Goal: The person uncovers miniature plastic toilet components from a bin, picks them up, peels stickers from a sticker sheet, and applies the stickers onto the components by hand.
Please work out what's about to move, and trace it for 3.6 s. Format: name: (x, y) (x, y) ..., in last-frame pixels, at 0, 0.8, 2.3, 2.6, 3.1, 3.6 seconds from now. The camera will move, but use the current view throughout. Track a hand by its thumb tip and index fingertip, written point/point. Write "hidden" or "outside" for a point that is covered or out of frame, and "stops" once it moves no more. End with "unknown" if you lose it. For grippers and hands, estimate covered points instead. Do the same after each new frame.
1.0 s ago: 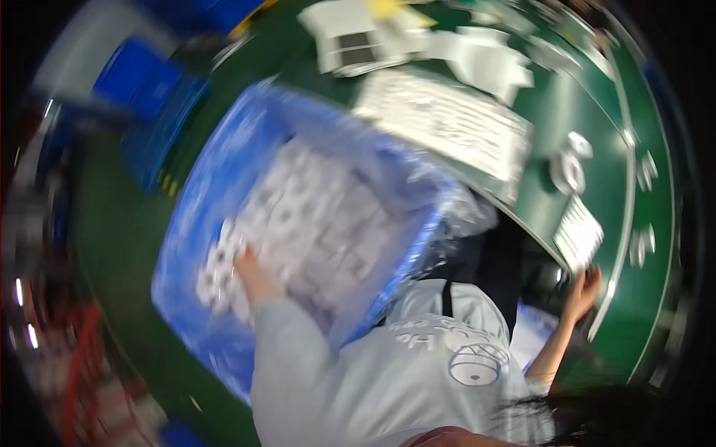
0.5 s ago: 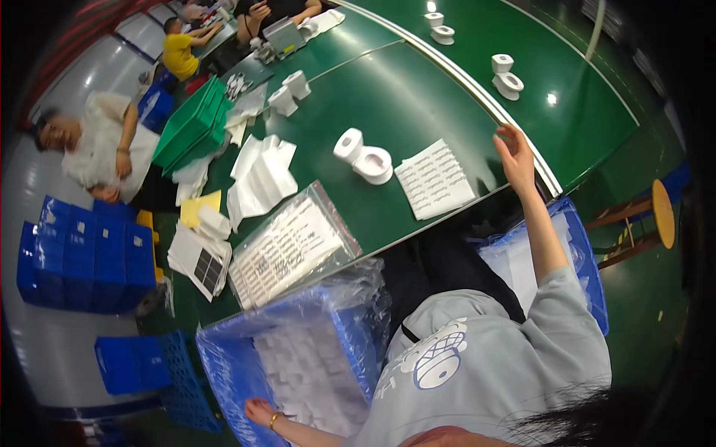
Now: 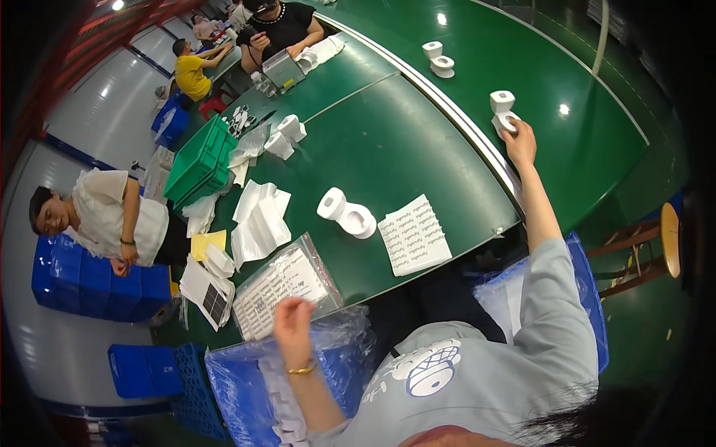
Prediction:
white miniature plastic toilet: (505, 115) (394, 303) (418, 324) (415, 331) stops
small clear logo sticker: hidden hidden (426, 291) (411, 316) stops
left hand: (304, 307)/(301, 302) (387, 292)/(378, 267) (403, 301)/(411, 290) (392, 306)/(407, 298) (391, 309)/(406, 301) (404, 318)/(404, 300)
right hand: (501, 131)/(509, 120) (456, 231)/(460, 224) (444, 285)/(439, 285) (425, 311)/(421, 310) (422, 315)/(421, 313) (421, 317)/(421, 315)

